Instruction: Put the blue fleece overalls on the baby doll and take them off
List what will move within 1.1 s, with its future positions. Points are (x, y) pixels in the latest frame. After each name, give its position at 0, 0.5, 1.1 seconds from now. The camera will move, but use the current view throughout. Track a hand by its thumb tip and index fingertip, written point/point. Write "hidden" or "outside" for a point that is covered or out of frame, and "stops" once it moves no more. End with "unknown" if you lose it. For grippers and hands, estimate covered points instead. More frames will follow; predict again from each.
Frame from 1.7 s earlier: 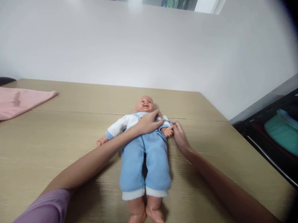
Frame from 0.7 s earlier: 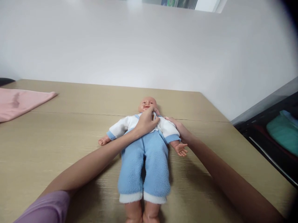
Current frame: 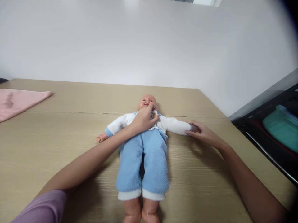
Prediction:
left hand: (158, 115)/(157, 112) (165, 124)/(163, 123) (163, 128)/(164, 124)
right hand: (185, 131)/(183, 125) (165, 137)/(166, 139) (170, 131)/(170, 129)

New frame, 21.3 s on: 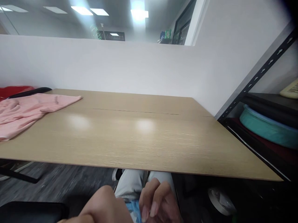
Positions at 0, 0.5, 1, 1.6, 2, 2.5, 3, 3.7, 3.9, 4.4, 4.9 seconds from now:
right hand: outside/(141, 210) outside/(145, 211) (146, 212)/(148, 207) (142, 190)/(138, 188) (131, 185)/(125, 171) (123, 195)/(112, 182) (131, 181)/(123, 178) (123, 185)/(115, 184) (122, 184)/(115, 183) (125, 189)/(116, 187) (128, 197)/(118, 189)

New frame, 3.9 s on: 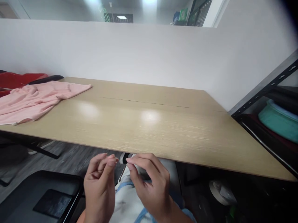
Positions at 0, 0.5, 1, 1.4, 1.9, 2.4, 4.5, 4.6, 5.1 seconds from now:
left hand: (112, 157)/(103, 155) (127, 164)/(117, 165) (133, 167)/(122, 174) (121, 161)/(116, 162) (128, 161)/(130, 154) (121, 154)/(121, 155) (114, 163)/(112, 161) (114, 163)/(112, 161) (115, 165)/(111, 163)
right hand: (133, 164)/(127, 163) (137, 168)/(130, 165) (139, 175)/(132, 167) (137, 168)/(131, 164) (131, 159)/(128, 160) (134, 155)/(131, 157) unknown

